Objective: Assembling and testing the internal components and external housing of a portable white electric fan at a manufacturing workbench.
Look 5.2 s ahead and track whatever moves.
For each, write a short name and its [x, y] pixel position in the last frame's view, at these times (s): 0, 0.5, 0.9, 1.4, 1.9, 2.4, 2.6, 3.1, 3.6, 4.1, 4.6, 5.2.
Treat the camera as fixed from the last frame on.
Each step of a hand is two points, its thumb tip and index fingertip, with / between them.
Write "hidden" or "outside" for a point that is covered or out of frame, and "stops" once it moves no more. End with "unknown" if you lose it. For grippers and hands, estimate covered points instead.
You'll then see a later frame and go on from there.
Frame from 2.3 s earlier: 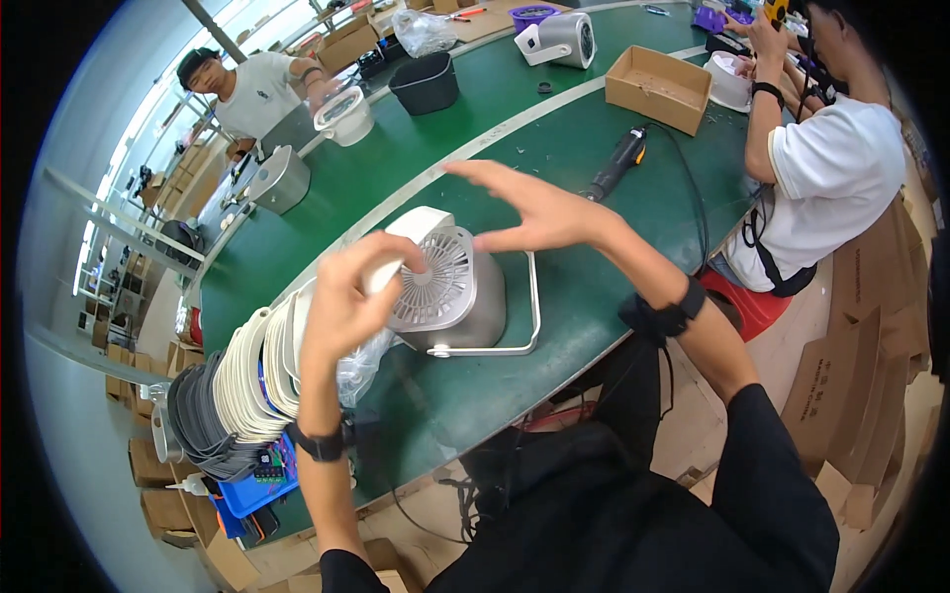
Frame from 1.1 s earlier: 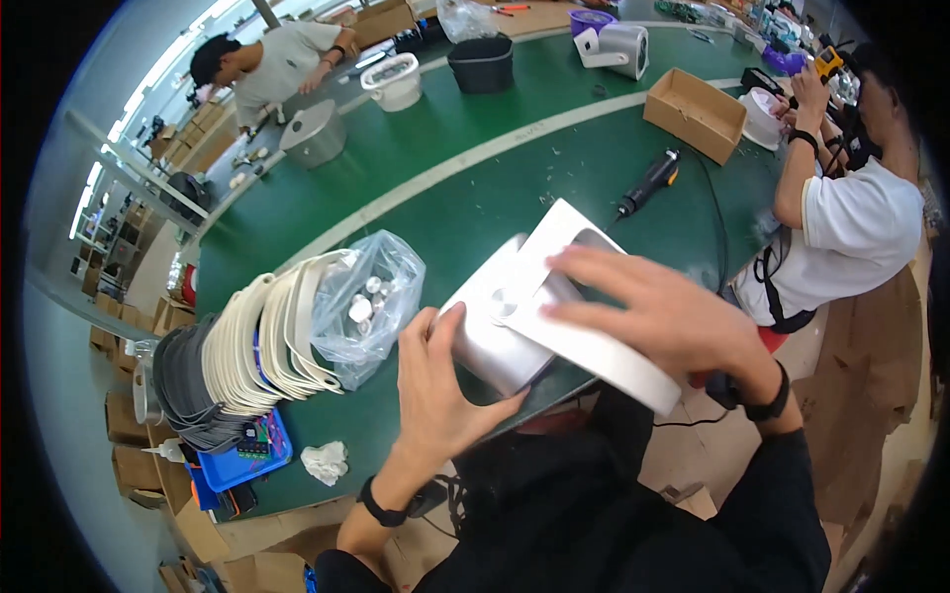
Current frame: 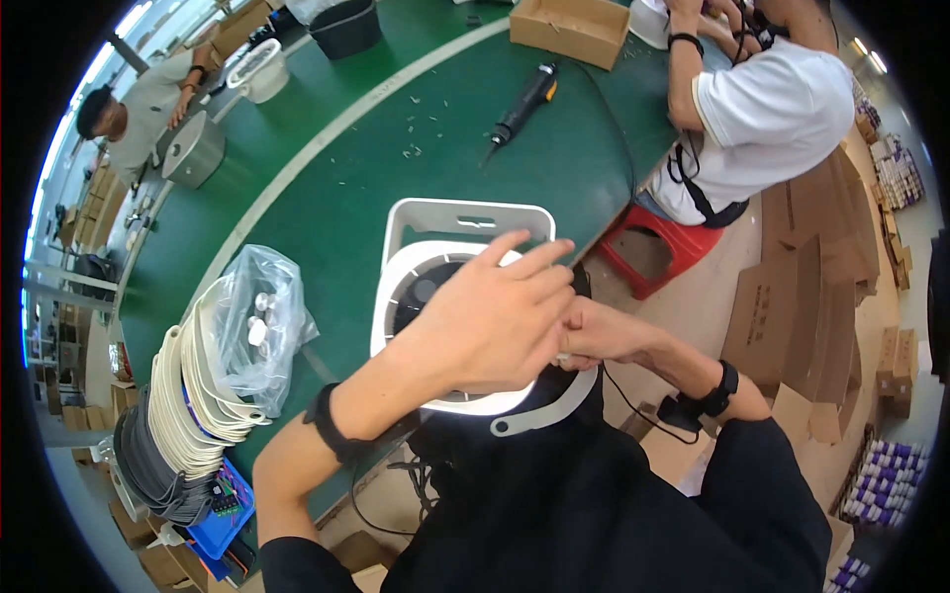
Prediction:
silver and white portable fan: [453, 304] [447, 282] [435, 316] [435, 316] [410, 344] [442, 316] [455, 309] [447, 308] [404, 353] [332, 189] hidden hidden
white curved handle strap: [557, 408] [570, 325] [653, 365] [555, 351] [151, 362] [204, 351] hidden hidden hidden hidden hidden hidden
left hand: [550, 328]/[558, 304] [518, 304]/[540, 262] [406, 382]/[427, 339] [365, 376]/[315, 296] [159, 347]/[163, 329] [220, 335]/[211, 337] [201, 329]/[189, 314] [403, 311]/[351, 239] [371, 386]/[333, 303] [222, 229]/[212, 180] [548, 167]/[538, 148] [515, 276]/[505, 236]
right hand: [537, 336]/[560, 364] [576, 371]/[580, 379] [474, 400]/[425, 345] [693, 278]/[610, 195] [468, 282]/[427, 271] [475, 254]/[462, 244] [513, 230]/[512, 196] [508, 325]/[547, 211] [495, 354]/[487, 328] [514, 189]/[486, 174] [722, 473]/[722, 463] [642, 495]/[634, 499]

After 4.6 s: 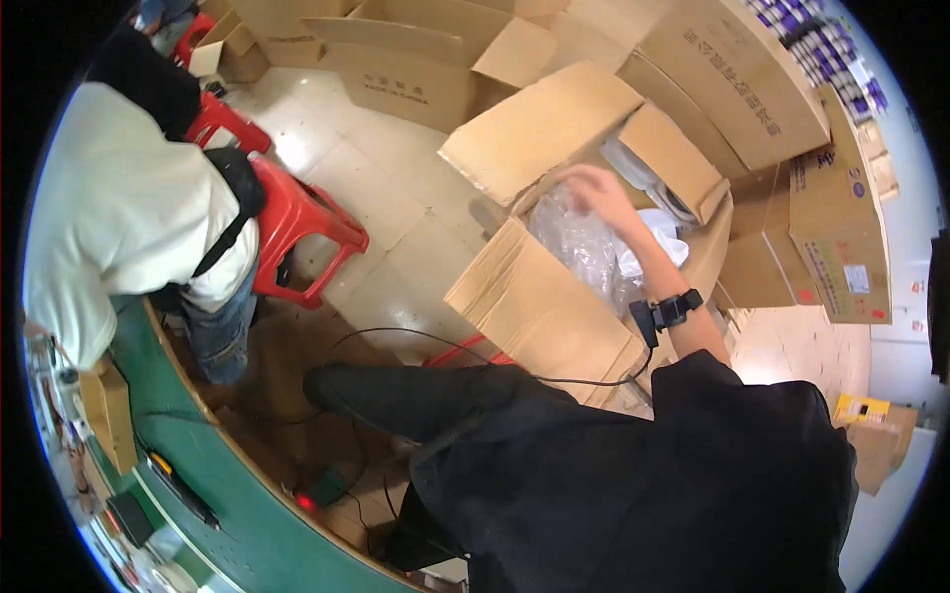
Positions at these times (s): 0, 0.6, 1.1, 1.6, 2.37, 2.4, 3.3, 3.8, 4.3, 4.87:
silver and white portable fan: hidden hidden [683, 195] [669, 224] [630, 229] [625, 225] [605, 200] [580, 211] [580, 211] [613, 255]
clear plastic wrapping bag: hidden hidden [682, 203] [671, 229] [634, 236] [629, 232] [621, 179] [640, 150] [647, 233] hidden
left hand: [228, 524]/[216, 508] outside [372, 514]/[366, 503] [412, 518]/[411, 507] [406, 519]/[405, 508] [403, 520]/[402, 510] [406, 522]/[405, 509] [409, 525]/[407, 513] [413, 518]/[412, 508] [441, 519]/[434, 506]
right hand: [572, 187]/[559, 185] [593, 250]/[597, 254] [675, 191]/[697, 155] [646, 227]/[647, 219] [653, 196]/[662, 197] [647, 196]/[656, 197] [642, 150]/[643, 148] [679, 163]/[677, 159] [595, 184]/[614, 177] [395, 266]/[387, 251]

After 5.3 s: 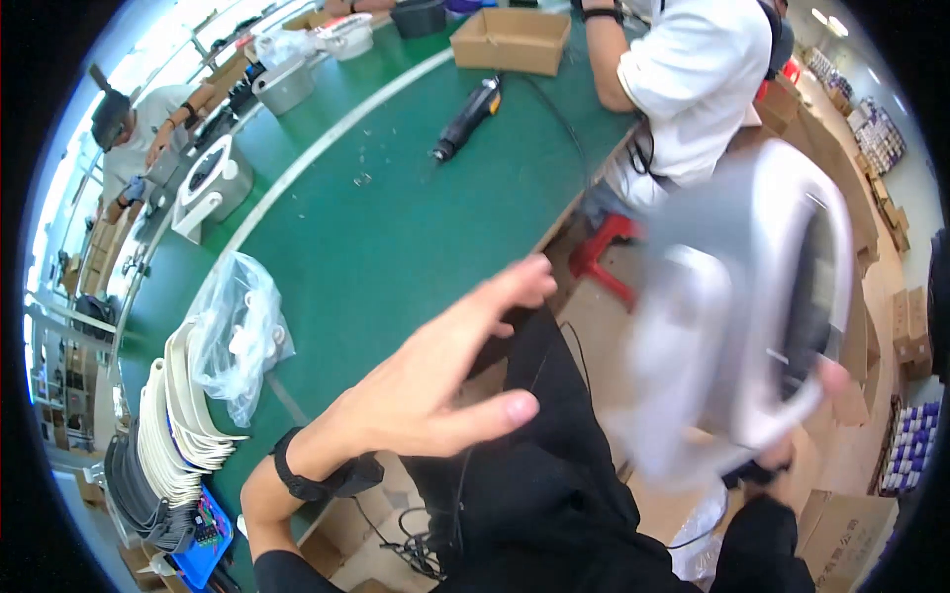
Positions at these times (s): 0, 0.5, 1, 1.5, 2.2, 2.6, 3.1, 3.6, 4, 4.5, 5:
silver and white portable fan: [742, 304] [303, 257] [350, 258] [360, 211] [329, 229] [339, 244] [336, 251] [302, 252] [330, 249] [328, 230] [279, 221]
white curved handle strap: hidden hidden hidden hidden [274, 234] [286, 213] [362, 171] [394, 215] [415, 167] [509, 200] [452, 150]
left hand: [532, 399]/[539, 279] [302, 275]/[280, 232] [355, 303]/[315, 262] [373, 219]/[324, 218] [298, 215]/[253, 192] [261, 269]/[267, 217] [260, 290]/[252, 269] [329, 295]/[322, 171] [385, 238]/[374, 144] [344, 222]/[329, 135] [238, 206]/[228, 159]
right hand: [633, 308]/[625, 269] [441, 288]/[445, 242] [380, 331]/[350, 201] [368, 293]/[379, 173] [375, 280]/[370, 174] [274, 198]/[312, 175] [319, 153]/[362, 157] [294, 259]/[377, 235] [323, 209]/[387, 182] [506, 107]/[495, 128] [366, 219]/[355, 171]

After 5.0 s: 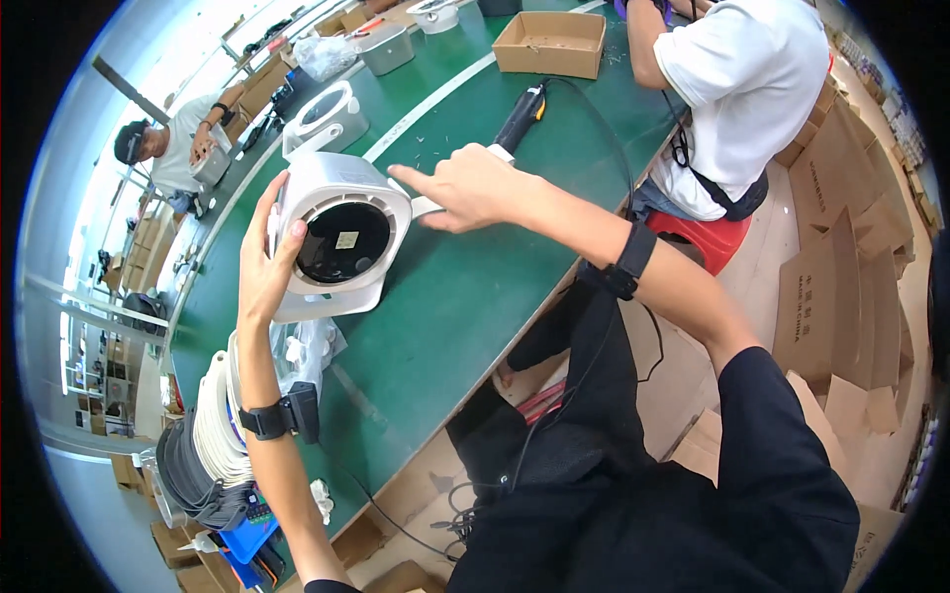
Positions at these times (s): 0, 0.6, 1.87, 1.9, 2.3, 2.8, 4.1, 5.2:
silver and white portable fan: [341, 230] [337, 229] [197, 257] stops
white curved handle strap: [497, 156] [492, 197] [472, 212] [468, 219] [425, 218] [429, 289] [411, 221] [286, 370]
plastic bag of round caps: [307, 348] [307, 348] [307, 348] [307, 348] [307, 348] [307, 348] [305, 322] [330, 279]
left hand: [302, 218]/[284, 174] [295, 203]/[287, 172] [302, 221]/[323, 220] [321, 231]/[345, 231] [337, 274]/[355, 275] [330, 293]/[327, 294] [331, 351]/[306, 337] [282, 365]/[273, 372]
right hand: [421, 223]/[407, 178] [417, 226]/[428, 221] [385, 251]/[395, 240] [384, 266]/[389, 251] [328, 282]/[350, 262] [497, 103]/[479, 109] [426, 228]/[437, 232] [361, 345]/[327, 322]

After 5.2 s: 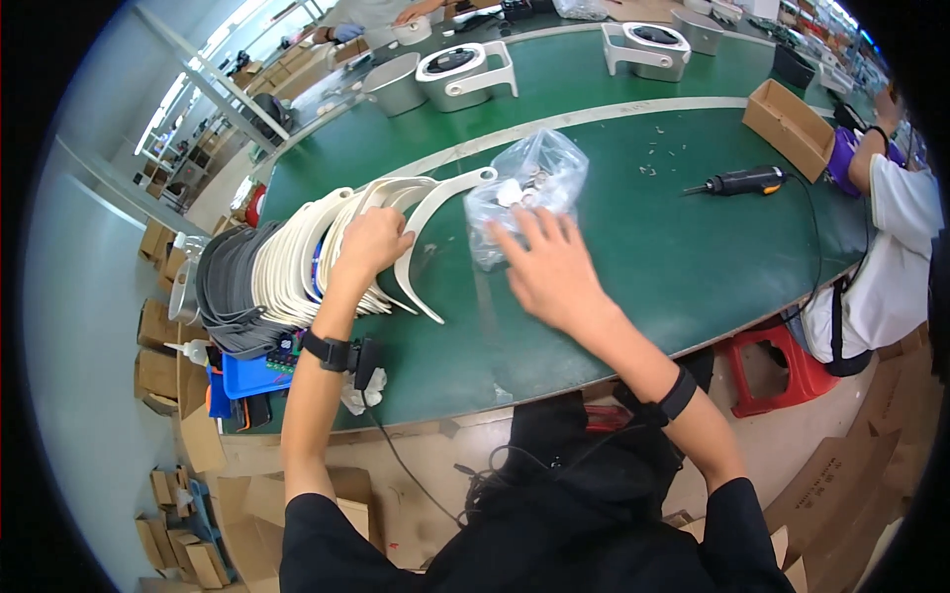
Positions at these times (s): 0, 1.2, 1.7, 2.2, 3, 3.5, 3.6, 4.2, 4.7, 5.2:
white curved handle strap: [408, 245] [336, 235] [339, 222] hidden hidden hidden hidden hidden hidden hidden
plastic bag of round caps: [527, 193] [561, 188] stops
left hand: [408, 237]/[392, 237] [343, 249]/[320, 238] [338, 257]/[306, 226] [422, 288]/[433, 251] [669, 265]/[663, 255] [671, 279]/[663, 271] [670, 279]/[661, 268] [653, 275]/[645, 263] [660, 273]/[654, 264] [652, 276]/[649, 272]
right hand: [518, 270]/[502, 228] [538, 254]/[553, 221] [509, 267]/[527, 209] [670, 429]/[676, 431] outside outside outside outside outside outside

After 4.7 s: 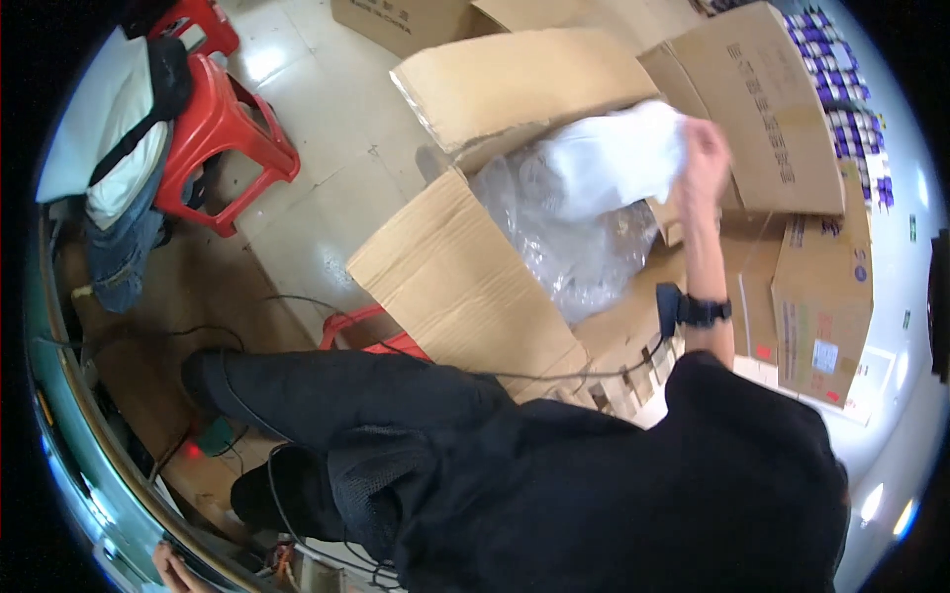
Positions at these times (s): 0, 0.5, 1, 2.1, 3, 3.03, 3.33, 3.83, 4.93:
silver and white portable fan: [579, 175] [594, 178] [585, 173] hidden hidden outside outside outside [182, 575]
white wrapping bag: [619, 157] [655, 232] [642, 238] hidden hidden hidden hidden hidden hidden
left hand: [167, 547]/[165, 538] [174, 553]/[173, 544] [193, 569]/[195, 564] unknown
right hand: [690, 123]/[686, 125] [613, 298]/[622, 294] [558, 204]/[571, 145] outside unknown

